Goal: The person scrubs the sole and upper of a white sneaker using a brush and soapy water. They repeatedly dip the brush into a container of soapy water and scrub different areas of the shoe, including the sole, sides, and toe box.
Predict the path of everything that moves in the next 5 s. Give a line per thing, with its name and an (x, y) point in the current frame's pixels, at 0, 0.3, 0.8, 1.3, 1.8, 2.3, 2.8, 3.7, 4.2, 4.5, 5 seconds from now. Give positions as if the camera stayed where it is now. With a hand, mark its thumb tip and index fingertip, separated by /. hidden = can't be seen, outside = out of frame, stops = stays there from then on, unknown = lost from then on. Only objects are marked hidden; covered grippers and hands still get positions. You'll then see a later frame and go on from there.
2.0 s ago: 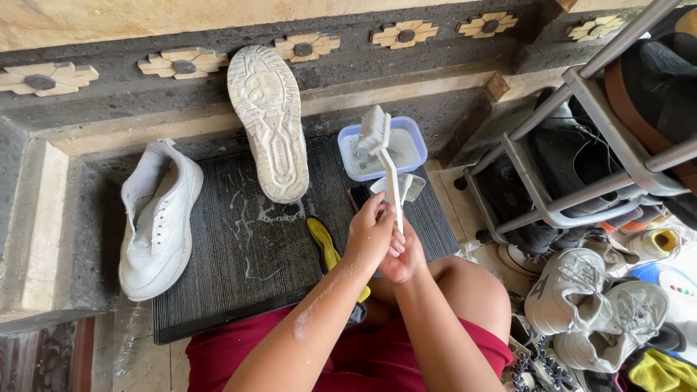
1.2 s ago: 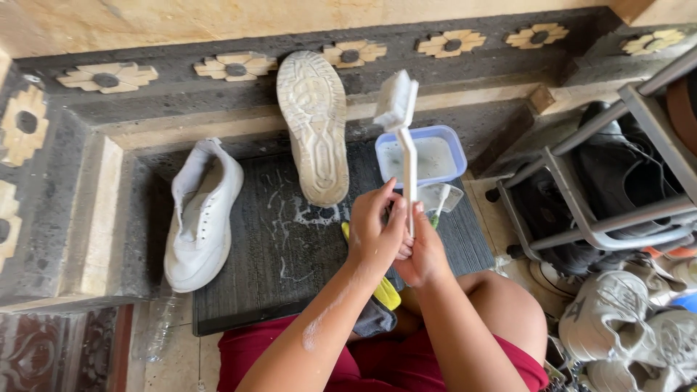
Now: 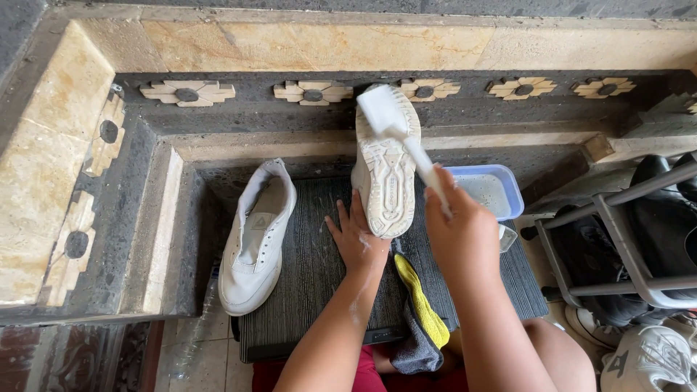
white long-handled scrub brush: (413, 146) (419, 143) (418, 152) (408, 167) (406, 180) (419, 188) (430, 191) (397, 236) (393, 233) (404, 223) (391, 215)
left hand: (402, 224)/(357, 192) (400, 223)/(359, 194) (392, 223)/(365, 198) (389, 219)/(361, 193) (389, 221)/(365, 189) (389, 223)/(364, 189) (387, 217)/(363, 185) stops
right hand: (432, 196)/(437, 171) (442, 193)/(446, 167) (441, 207)/(441, 184) (437, 226)/(437, 202) (429, 243)/(439, 220) (439, 250)/(450, 228) (442, 253)/(454, 229) (414, 300)/(422, 277) (385, 286)/(375, 279) (403, 273)/(425, 231) (398, 262)/(404, 223)

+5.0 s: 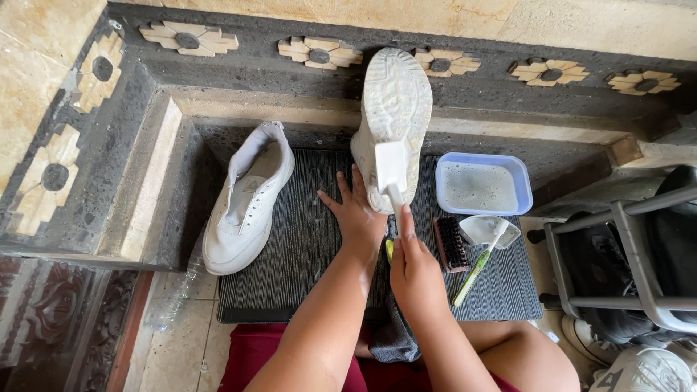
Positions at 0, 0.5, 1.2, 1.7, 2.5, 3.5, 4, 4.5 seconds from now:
white long-handled scrub brush: (395, 198) (413, 229) (403, 240) (427, 168) (390, 204) (426, 197) (412, 197) (404, 214)
left hand: (394, 200)/(370, 167) (400, 204)/(375, 166) (402, 214)/(378, 164) (401, 194)/(370, 160) (384, 199)/(371, 162) (404, 189)/(368, 157) (398, 188)/(366, 158) (404, 198)/(375, 158)
right hand: (396, 247)/(408, 208) (412, 281)/(423, 246) (406, 296)/(409, 255) (429, 222)/(431, 179) (394, 255)/(389, 213) (428, 250)/(436, 206) (413, 253)/(420, 209) (402, 268)/(418, 225)

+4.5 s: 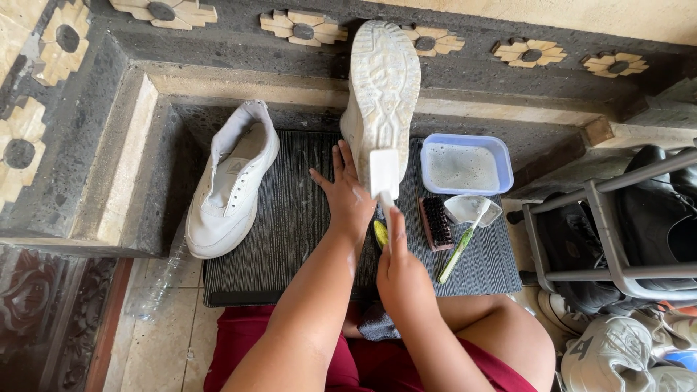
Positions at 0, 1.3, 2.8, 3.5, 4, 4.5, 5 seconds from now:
white long-handled scrub brush: (387, 200) (416, 167) (403, 103) (416, 84) (437, 109) (439, 82) (412, 169)
right hand: (385, 254)/(400, 211) (418, 215)/(426, 176) (408, 146)/(418, 109) (424, 121)/(428, 86) (452, 140)/(454, 111) (454, 114)/(454, 86) (411, 212)/(422, 180)

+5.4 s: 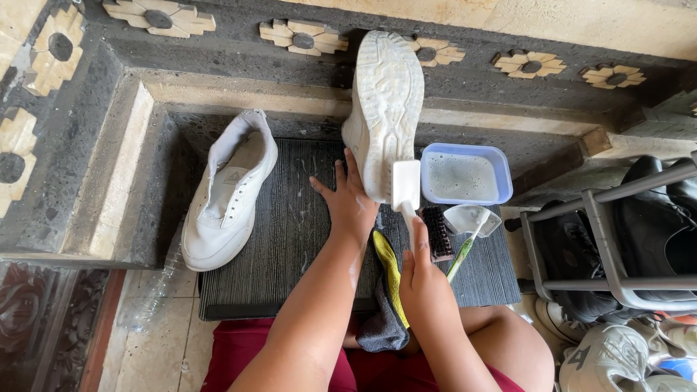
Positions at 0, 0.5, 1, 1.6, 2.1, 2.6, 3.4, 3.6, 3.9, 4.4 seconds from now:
white long-handled scrub brush: (409, 215) (395, 195) (383, 90) (403, 208) (412, 149) (413, 120) (405, 207) (407, 169) (394, 80) (388, 139)
left hand: (381, 190)/(367, 156) (386, 188)/(359, 154) (387, 189)/(356, 155) (391, 193)/(370, 154) (383, 188)/(354, 149) (383, 188)/(353, 149) (388, 191)/(364, 150) (383, 185)/(353, 148) stops
right hand: (404, 259)/(422, 220) (396, 243)/(407, 204) (396, 137)/(391, 96) (404, 255)/(416, 218) (413, 195)/(424, 158) (412, 166)/(423, 128) (406, 256)/(418, 218) (412, 216)/(418, 181) (410, 121)/(406, 85) (407, 194)/(398, 150)

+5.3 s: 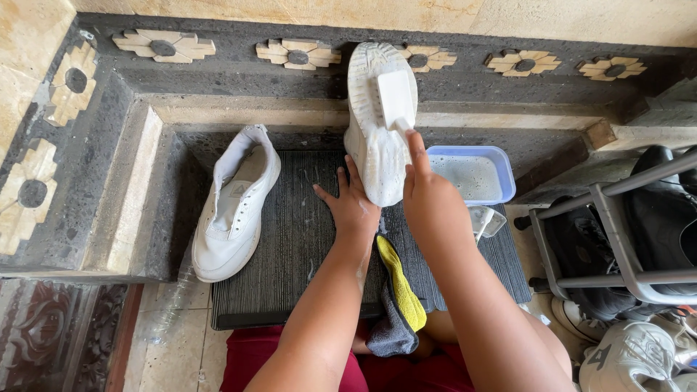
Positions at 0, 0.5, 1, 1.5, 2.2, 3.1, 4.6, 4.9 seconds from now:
white long-handled scrub brush: (404, 127) (403, 170) (404, 209) (405, 217) (404, 150) (409, 240) (411, 166) (432, 214)
left hand: (385, 192)/(351, 158) (386, 189)/(350, 155) (388, 196)/(369, 159) (389, 196)/(369, 158) (383, 185)/(350, 152) (387, 191)/(350, 154) (385, 193)/(351, 163) (385, 200)/(367, 166)
right hand: (414, 172)/(416, 134) (411, 216)/(413, 177) (408, 255)/(415, 216) (410, 262)/(416, 224) (406, 194)/(412, 157) (412, 284)/(419, 251) (430, 210)/(420, 170) (438, 259)/(443, 229)

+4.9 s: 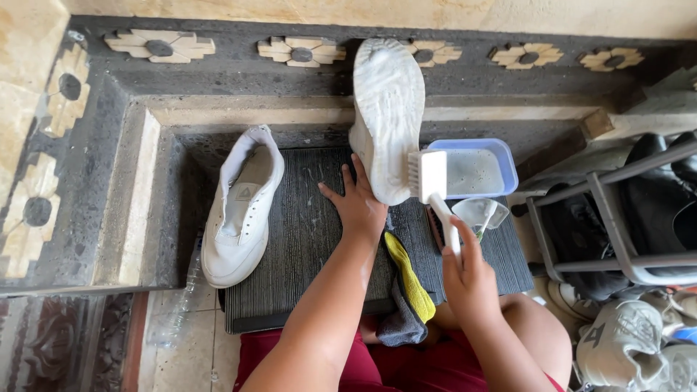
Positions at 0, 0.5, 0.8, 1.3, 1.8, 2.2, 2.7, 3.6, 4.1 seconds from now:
white long-handled scrub brush: (441, 208) (452, 133) (443, 206) (422, 176) (414, 139) (430, 230) (445, 154) (399, 96) (432, 114)
left hand: (389, 194)/(370, 160) (389, 187)/(355, 152) (392, 195)/(359, 156) (389, 190)/(358, 157) (392, 194)/(366, 159) (391, 188)/(357, 156) (386, 185)/(355, 159) (398, 187)/(361, 159) (400, 188)/(365, 159)
right hand: (449, 254)/(453, 223) (460, 171)/(461, 138) (445, 248)/(451, 217) (423, 229)/(432, 196) (414, 194)/(422, 157) (433, 273)/(438, 244) (453, 195)/(458, 162) (413, 125)/(418, 110) (448, 141)/(453, 120)

